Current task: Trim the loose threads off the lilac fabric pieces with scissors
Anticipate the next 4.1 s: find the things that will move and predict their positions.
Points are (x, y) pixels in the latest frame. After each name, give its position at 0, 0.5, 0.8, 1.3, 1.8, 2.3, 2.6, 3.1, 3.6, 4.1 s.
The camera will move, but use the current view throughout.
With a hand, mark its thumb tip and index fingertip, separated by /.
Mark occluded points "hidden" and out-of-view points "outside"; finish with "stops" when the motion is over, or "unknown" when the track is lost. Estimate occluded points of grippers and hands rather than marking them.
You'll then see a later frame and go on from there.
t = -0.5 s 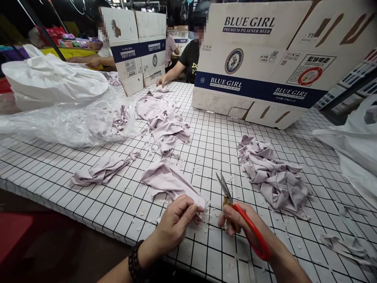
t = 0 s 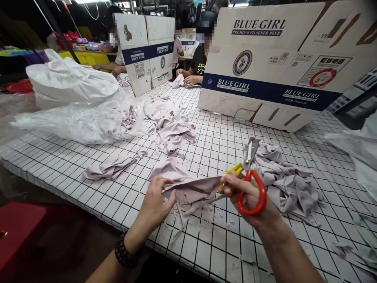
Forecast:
red and yellow scissors: (247, 175) (306, 151) (246, 178) (221, 170) (226, 157) (208, 191) (214, 193) (220, 197) (230, 209) (223, 214)
lilac fabric piece: (187, 187) (215, 173) (208, 176) (202, 176) (208, 173) (203, 178) (202, 180) (206, 179) (208, 186) (208, 185)
left hand: (175, 192)/(176, 185) (178, 169)/(177, 173) (195, 188)/(191, 184) (207, 187)/(207, 182) (206, 183)/(205, 187) (197, 203)/(199, 205) (204, 206)/(207, 209) (201, 200)/(205, 206) (201, 198)/(205, 205) (203, 201)/(206, 208)
right hand: (225, 178)/(227, 182) (269, 154)/(281, 160) (234, 178)/(237, 178) (212, 174)/(216, 172) (211, 158)/(219, 159) (204, 200)/(201, 194) (205, 195)/(206, 193) (205, 199)/(209, 197) (215, 216)/(230, 214) (214, 218)/(228, 218)

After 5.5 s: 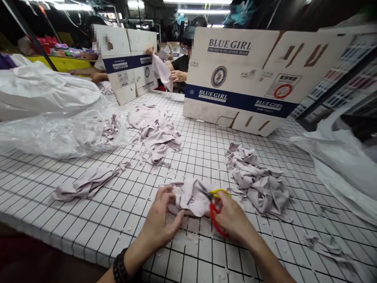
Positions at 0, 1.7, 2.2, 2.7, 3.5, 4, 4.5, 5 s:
red and yellow scissors: (213, 204) hidden hidden (321, 153) (257, 191) (228, 208) (255, 233) (223, 192)
lilac fabric piece: hidden hidden hidden (194, 161) (183, 182) (179, 182) (181, 180) (179, 176)
heap of lilac fabric pieces: (158, 138) (159, 118) stops
left hand: (181, 210)/(179, 202) (161, 115)/(158, 115) (213, 140)/(211, 122) (182, 157)/(189, 153) (206, 198)/(211, 197) (203, 198)/(207, 197) (194, 189)/(191, 194) (206, 173)/(202, 179)

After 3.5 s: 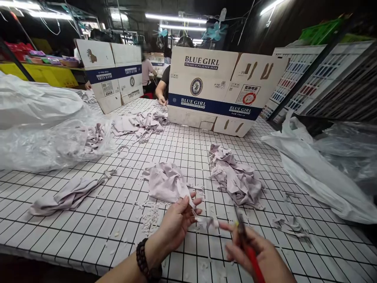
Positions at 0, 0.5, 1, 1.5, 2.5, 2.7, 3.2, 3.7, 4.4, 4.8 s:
red and yellow scissors: (225, 182) (205, 200) (226, 218) (199, 187) (156, 269) (156, 272) (181, 211) (190, 212) (197, 231) (194, 230)
lilac fabric piece: (168, 183) (163, 183) (164, 180) (161, 176) (171, 179) (172, 181) (172, 181) (177, 182) (177, 184) (177, 185)
left hand: (189, 195)/(194, 194) (184, 194)/(189, 194) (176, 187)/(175, 193) (183, 171)/(182, 177) (161, 221)/(171, 231) (171, 230)/(170, 232) (173, 211)/(176, 224) (173, 215)/(180, 226) (176, 215)/(175, 231) (176, 217)/(178, 231)

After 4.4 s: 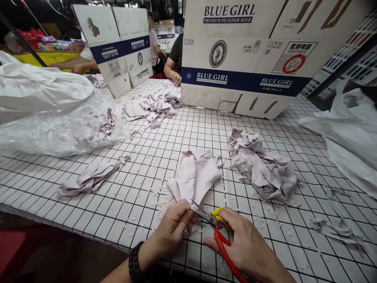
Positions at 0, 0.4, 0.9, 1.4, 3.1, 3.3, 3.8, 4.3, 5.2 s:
red and yellow scissors: (217, 226) (213, 225) (214, 226) (212, 227) hidden (199, 184) (199, 161) (200, 180) (207, 202)
lilac fabric piece: (194, 175) (194, 176) (194, 177) (194, 177) (172, 172) (166, 174) (161, 174) stops
left hand: (194, 210)/(193, 226) (194, 212)/(197, 226) (194, 212)/(198, 225) (192, 212)/(197, 225) (152, 178)/(146, 175) (184, 196)/(180, 193) (187, 183)/(186, 186) (183, 191)/(190, 196) (178, 193)/(185, 202)

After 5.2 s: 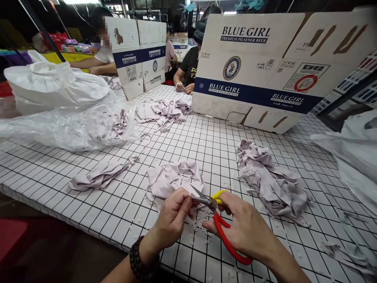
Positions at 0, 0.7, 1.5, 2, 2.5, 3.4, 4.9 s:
red and yellow scissors: (216, 211) (215, 214) (214, 216) (213, 217) (212, 218) (213, 216) outside
lilac fabric piece: (175, 180) (175, 181) (174, 181) (174, 181) (174, 181) (174, 182) (168, 134)
left hand: (190, 198)/(196, 209) (193, 204)/(195, 216) (193, 203)/(194, 218) (191, 202)/(193, 217) (191, 203)/(192, 217) (190, 203)/(195, 215) (268, 200)/(279, 178)
right hand: (210, 222)/(222, 216) (207, 214)/(221, 215) (206, 217)/(225, 222) (203, 224)/(218, 223) (203, 224)/(221, 226) (203, 217)/(225, 224) (356, 195)/(364, 196)

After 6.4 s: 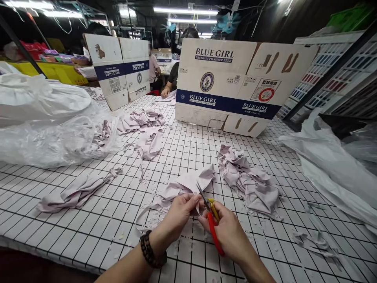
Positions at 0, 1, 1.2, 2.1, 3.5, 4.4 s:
red and yellow scissors: (211, 212) (220, 210) (219, 218) (216, 221) (231, 206) (206, 187)
lilac fabric piece: (186, 187) (186, 196) (186, 195) (187, 197) (191, 202) (187, 199)
left hand: (202, 194)/(202, 204) (194, 199)/(199, 209) (196, 201)/(199, 213) (197, 206)/(198, 219) (168, 204)/(172, 201) (170, 228)/(166, 222)
right hand: (200, 217)/(205, 213) (206, 218)/(213, 211) (212, 228)/(221, 220) (209, 221)/(224, 225) (210, 206)/(221, 209) (197, 193)/(201, 188)

